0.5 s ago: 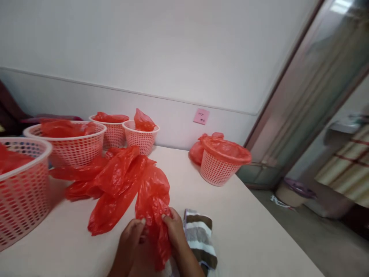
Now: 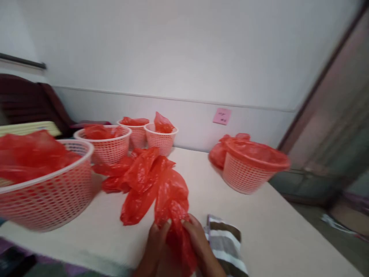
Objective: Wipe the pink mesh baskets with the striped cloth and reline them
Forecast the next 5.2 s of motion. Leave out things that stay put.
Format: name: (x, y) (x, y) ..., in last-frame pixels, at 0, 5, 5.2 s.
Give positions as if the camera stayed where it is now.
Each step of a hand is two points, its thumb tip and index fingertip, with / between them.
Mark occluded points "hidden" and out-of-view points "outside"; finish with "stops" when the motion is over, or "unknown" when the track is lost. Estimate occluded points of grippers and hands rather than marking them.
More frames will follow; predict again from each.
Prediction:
pink mesh basket: (160, 141) (177, 148) (188, 145)
filled red plastic bag: (163, 127) (182, 131) (195, 123)
right hand: (181, 221)/(178, 216) (180, 144)/(182, 146) (192, 140)/(194, 144)

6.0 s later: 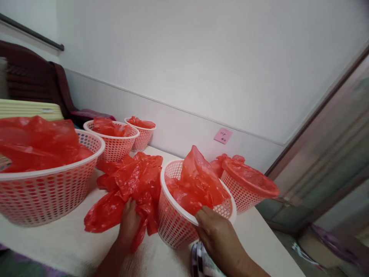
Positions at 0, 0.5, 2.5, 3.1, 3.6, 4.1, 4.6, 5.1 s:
empty red plastic bag: (144, 206) (142, 212) (139, 220) stops
pink mesh basket: (187, 209) (189, 210) (197, 216) (199, 208) (201, 206) (203, 209) (204, 214) (196, 230)
filled red plastic bag: (195, 187) (195, 186) (247, 168) outside outside (329, 276) outside outside
striped cloth: (203, 263) (203, 263) (203, 263) (203, 263) (203, 263) (203, 263) (203, 263) outside
left hand: (138, 206)/(139, 197) (137, 237)/(138, 224) (194, 247)/(197, 223) (195, 228)/(196, 210) (193, 227)/(194, 207) (192, 225)/(198, 209) (190, 259)/(197, 241) outside
right hand: (199, 222)/(198, 230) (211, 189)/(217, 171) (273, 152)/(266, 147) (366, 233)/(357, 226) (304, 259)/(300, 259) outside/(290, 273) outside (224, 271)/(219, 265)

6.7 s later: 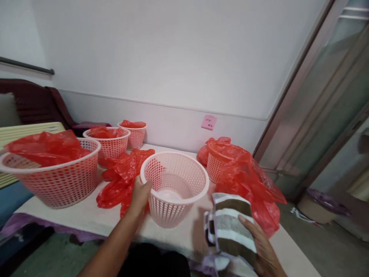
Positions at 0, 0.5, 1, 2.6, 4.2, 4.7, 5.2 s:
pink mesh basket: (174, 189) (214, 229) (165, 190) (176, 173) stops
striped cloth: (231, 229) (181, 193) (207, 204) (182, 260) (178, 255) (180, 247) (184, 230)
left hand: (153, 180)/(151, 173) (169, 228)/(167, 203) (146, 188)/(146, 178) unknown
right hand: (237, 215)/(232, 211) (180, 208)/(178, 184) (221, 192)/(222, 179) (192, 233)/(188, 229) (195, 227)/(189, 220) (210, 224)/(207, 220) (227, 220)/(224, 219)

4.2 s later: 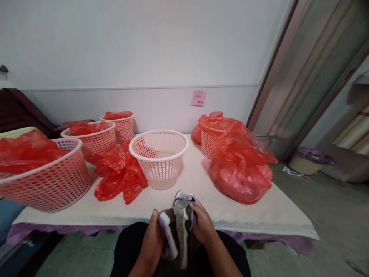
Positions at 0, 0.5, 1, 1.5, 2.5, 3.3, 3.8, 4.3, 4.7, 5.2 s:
striped cloth: (178, 229) (179, 222) (182, 206) (186, 197) (189, 203) (185, 206) (183, 208) (186, 200) (189, 200) (177, 208)
right hand: (190, 202)/(184, 197) (205, 196)/(202, 194) (221, 189)/(218, 189) (228, 182)/(222, 183) (220, 193)/(218, 191) (217, 197)/(213, 197) (212, 198)/(212, 199) (222, 190)/(219, 185) (223, 190)/(219, 183) (185, 215)/(176, 210)

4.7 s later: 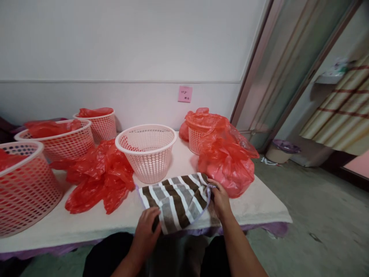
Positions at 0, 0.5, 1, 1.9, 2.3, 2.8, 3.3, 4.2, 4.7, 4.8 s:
striped cloth: (176, 202) (164, 212) (161, 212) (162, 213) (162, 213) (161, 218) (147, 223) (155, 231) (158, 235) (158, 234)
left hand: (157, 220)/(158, 210) (149, 217)/(151, 217) (143, 212)/(145, 215) (143, 212)/(141, 218) (150, 215)/(143, 224) (143, 215)/(145, 217) (137, 221)/(139, 217) (150, 238)/(146, 216) (146, 232)/(151, 222) (142, 229)/(149, 221)
right hand: (210, 187)/(206, 180) (172, 218)/(163, 215) (171, 206)/(166, 202) (180, 195)/(177, 193) (175, 198)/(176, 199) (174, 199)/(173, 199) (168, 212)/(170, 215) (170, 204)/(169, 193) (172, 201)/(174, 202) (172, 200)/(173, 201)

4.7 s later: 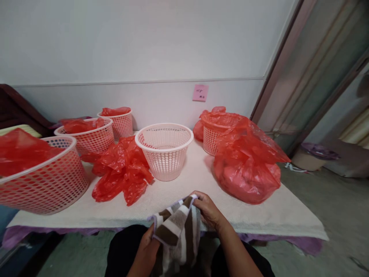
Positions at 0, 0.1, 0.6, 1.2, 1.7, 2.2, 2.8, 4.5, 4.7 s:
striped cloth: (176, 231) (176, 230) (173, 234) (173, 238) (179, 232) (181, 230) (180, 231) (165, 228) (173, 230)
left hand: (165, 227)/(168, 218) (161, 223)/(166, 217) (160, 222)/(162, 210) (162, 222)/(163, 218) (168, 228)/(166, 214) (161, 223)/(157, 212) (160, 223)/(163, 225) (158, 201)/(164, 208) unknown
right hand: (189, 199)/(190, 201) (189, 199)/(190, 200) (190, 197)/(190, 200) (188, 221)/(182, 210) (194, 204)/(192, 196) (194, 196)/(192, 195) (192, 196)/(191, 194) (180, 220)/(170, 213) (184, 206)/(177, 202)

